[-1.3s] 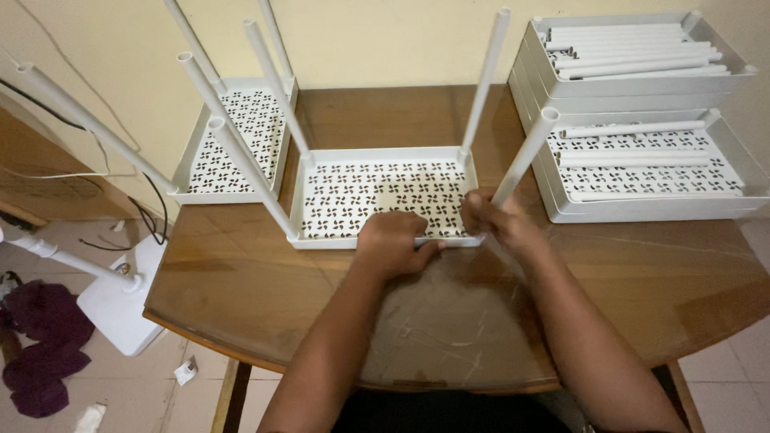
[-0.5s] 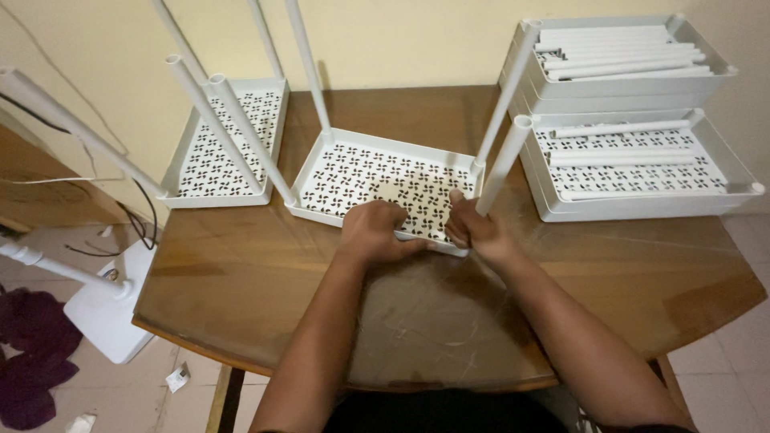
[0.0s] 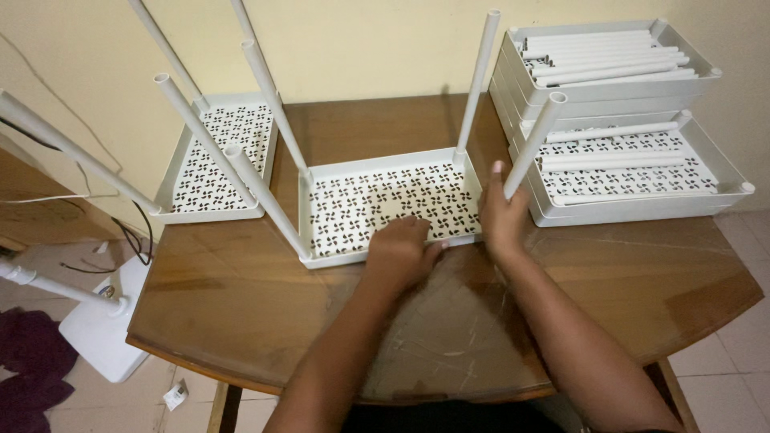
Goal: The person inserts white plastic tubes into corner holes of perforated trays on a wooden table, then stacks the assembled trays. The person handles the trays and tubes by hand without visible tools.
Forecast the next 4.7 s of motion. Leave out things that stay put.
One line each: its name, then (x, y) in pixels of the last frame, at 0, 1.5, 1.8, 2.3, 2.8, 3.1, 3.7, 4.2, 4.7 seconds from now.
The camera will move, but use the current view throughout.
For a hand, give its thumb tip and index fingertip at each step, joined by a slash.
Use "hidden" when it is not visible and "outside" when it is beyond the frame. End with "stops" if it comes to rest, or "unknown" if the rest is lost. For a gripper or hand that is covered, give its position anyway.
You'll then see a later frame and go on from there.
white plastic tube: (525, 162) (512, 165) (506, 169) (492, 199) (501, 171) (513, 169) (499, 179) (492, 199) (505, 172)
white plastic tube: (476, 84) (478, 82) (466, 82) (497, 106) (487, 88) (478, 85) (481, 89) (498, 104) (487, 89)
left hand: (447, 245)/(424, 240) (443, 246)/(417, 239) (441, 249)/(414, 239) (428, 261)/(397, 246) (432, 244)/(406, 238) (446, 243)/(415, 238) (433, 248)/(403, 242) (428, 256)/(397, 245) (434, 248)/(409, 239)
right hand: (496, 168)/(487, 198) (485, 170)/(479, 200) (476, 175)/(477, 206) (451, 214)/(471, 249) (467, 179)/(470, 213) (487, 169)/(479, 201) (463, 199)/(471, 221) (449, 214)/(470, 246) (472, 177)/(474, 215)

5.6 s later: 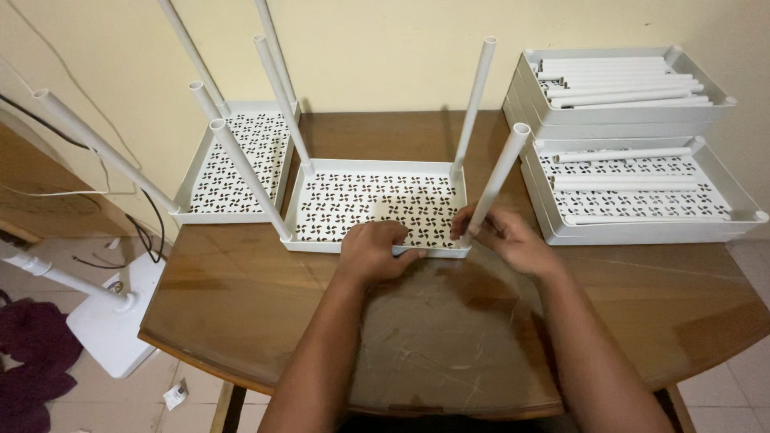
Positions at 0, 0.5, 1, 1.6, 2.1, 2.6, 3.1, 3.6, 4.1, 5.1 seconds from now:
white perforated tray: (378, 208) (380, 206) (387, 204) (386, 204) (389, 204) (388, 203) (387, 203) (392, 204) stops
white plastic tube: (493, 186) (493, 184) (494, 175) (501, 182) (507, 184) (508, 182) (506, 187) (514, 189) (544, 164) (678, 149)
white plastic tube: (474, 106) (478, 104) (484, 98) (483, 102) (486, 102) (484, 101) (485, 102) (492, 104) stops
right hand: (470, 232)/(458, 224) (472, 231)/(466, 223) (477, 215)/(480, 218) (469, 209)/(491, 217) (477, 226)/(471, 216) (474, 221)/(481, 211) (469, 220)/(488, 214) (484, 239)/(477, 220) (492, 210)/(508, 211) (614, 172)/(623, 162)

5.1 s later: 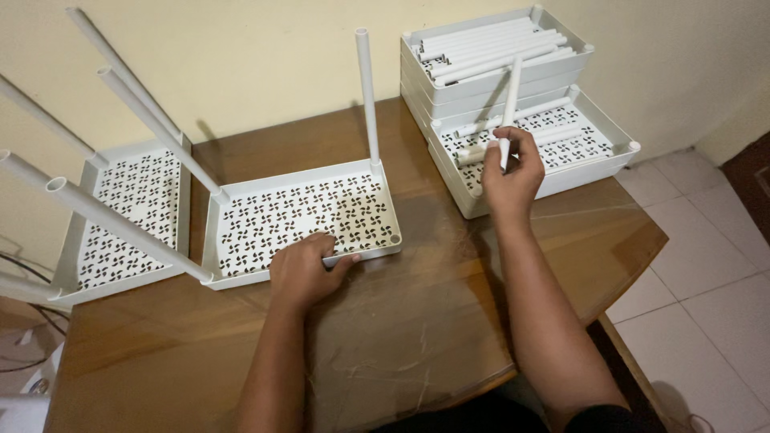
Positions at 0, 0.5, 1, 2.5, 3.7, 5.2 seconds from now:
white perforated tray: (302, 223) (302, 228) (318, 245) (332, 285) stops
white plastic tube: (510, 111) (516, 133) (487, 157) stops
white plastic tube: (368, 97) (364, 102) (392, 116) (428, 158) (424, 163) (418, 161)
left hand: (359, 258)/(327, 266) (359, 265)/(333, 274) (382, 291)/(343, 295) (413, 286)/(383, 208) (396, 291)/(381, 220) (400, 286)/(371, 206)
right hand: (493, 137)/(498, 125) (458, 147)/(476, 130) (404, 181)/(421, 134) (407, 164)/(412, 197) (393, 178)/(411, 207) (407, 195)/(395, 185)

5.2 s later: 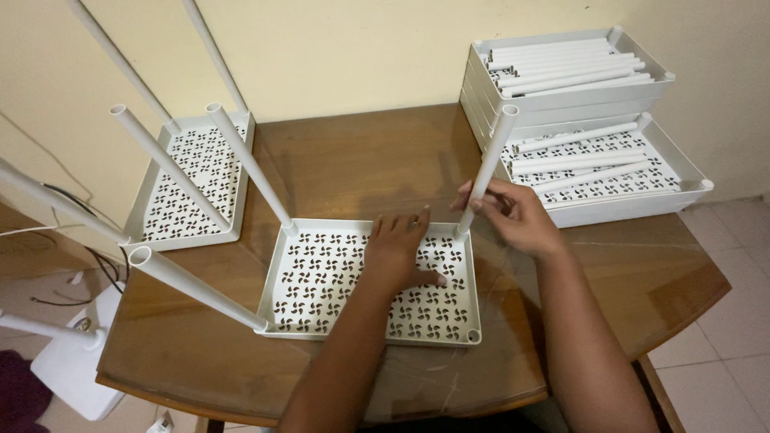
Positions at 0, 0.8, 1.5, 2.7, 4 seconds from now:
white plastic tube: (486, 172) (480, 170) (505, 184) (486, 178) (486, 176)
left hand: (444, 291)/(426, 209) (444, 290)/(427, 207) (443, 301)/(444, 226) (435, 298)/(432, 225) (434, 297)/(428, 224)
right hand: (470, 203)/(458, 192) (464, 200)/(463, 194) (469, 195)/(484, 229) (448, 192)/(467, 227) (449, 194)/(459, 221)

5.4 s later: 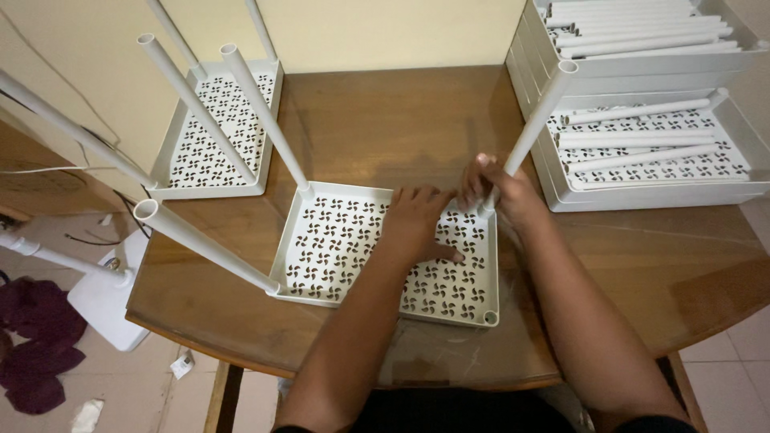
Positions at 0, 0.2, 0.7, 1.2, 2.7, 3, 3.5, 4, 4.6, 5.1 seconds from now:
white plastic tube: (528, 137) (532, 144) (529, 145) (526, 141) (529, 151) (521, 147) (522, 144) (515, 144) (507, 135) (513, 137)
right hand: (482, 158)/(486, 191) (485, 162)/(503, 199) (478, 162)/(494, 195) (486, 151)/(492, 185) (484, 163)/(497, 201) (484, 153)/(487, 189) (488, 156)/(484, 185) (492, 185)/(481, 175) (486, 172)/(489, 171) (486, 167)/(499, 173)

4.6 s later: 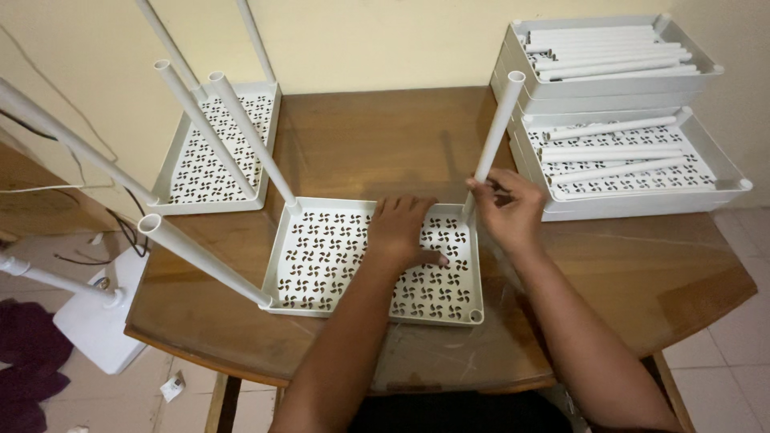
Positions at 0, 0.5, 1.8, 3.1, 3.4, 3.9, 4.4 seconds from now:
white plastic tube: (490, 148) (496, 149) (610, 111) (566, 119) (552, 142) (570, 148) (583, 151)
right hand: (472, 182)/(474, 182) (471, 178)/(483, 184) (587, 143)/(564, 136) (569, 142)/(579, 132) (560, 154)/(567, 140) (571, 160)/(574, 141) (570, 166)/(587, 149)

